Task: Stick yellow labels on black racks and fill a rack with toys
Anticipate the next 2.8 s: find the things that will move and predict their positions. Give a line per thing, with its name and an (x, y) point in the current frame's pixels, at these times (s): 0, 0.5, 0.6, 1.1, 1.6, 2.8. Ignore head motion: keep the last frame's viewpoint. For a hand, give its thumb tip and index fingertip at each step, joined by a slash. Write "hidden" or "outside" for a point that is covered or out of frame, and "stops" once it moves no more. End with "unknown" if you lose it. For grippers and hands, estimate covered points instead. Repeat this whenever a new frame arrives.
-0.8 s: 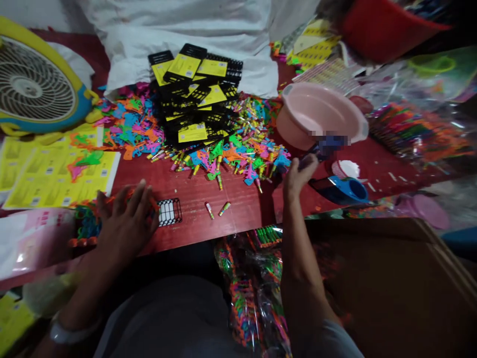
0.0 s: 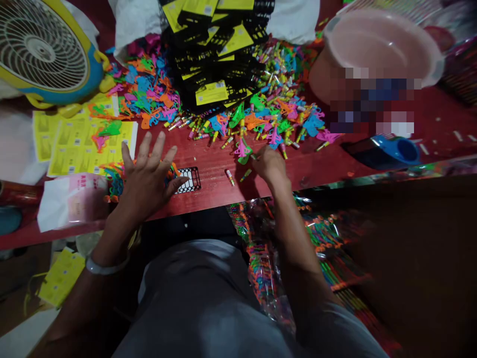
green and pink toy guns: (243, 150) (203, 157) (217, 158) (185, 181) (181, 186) hidden
left hand: (185, 176)/(178, 153) (178, 171)/(180, 159) (178, 172)/(180, 159) (179, 173)/(183, 159) (181, 167)/(179, 155) (186, 176)/(183, 148)
right hand: (252, 159)/(255, 157) (197, 168)/(201, 167) (196, 171)/(202, 174) (182, 189)/(180, 185) (185, 193)/(180, 190) (181, 191)/(173, 189)

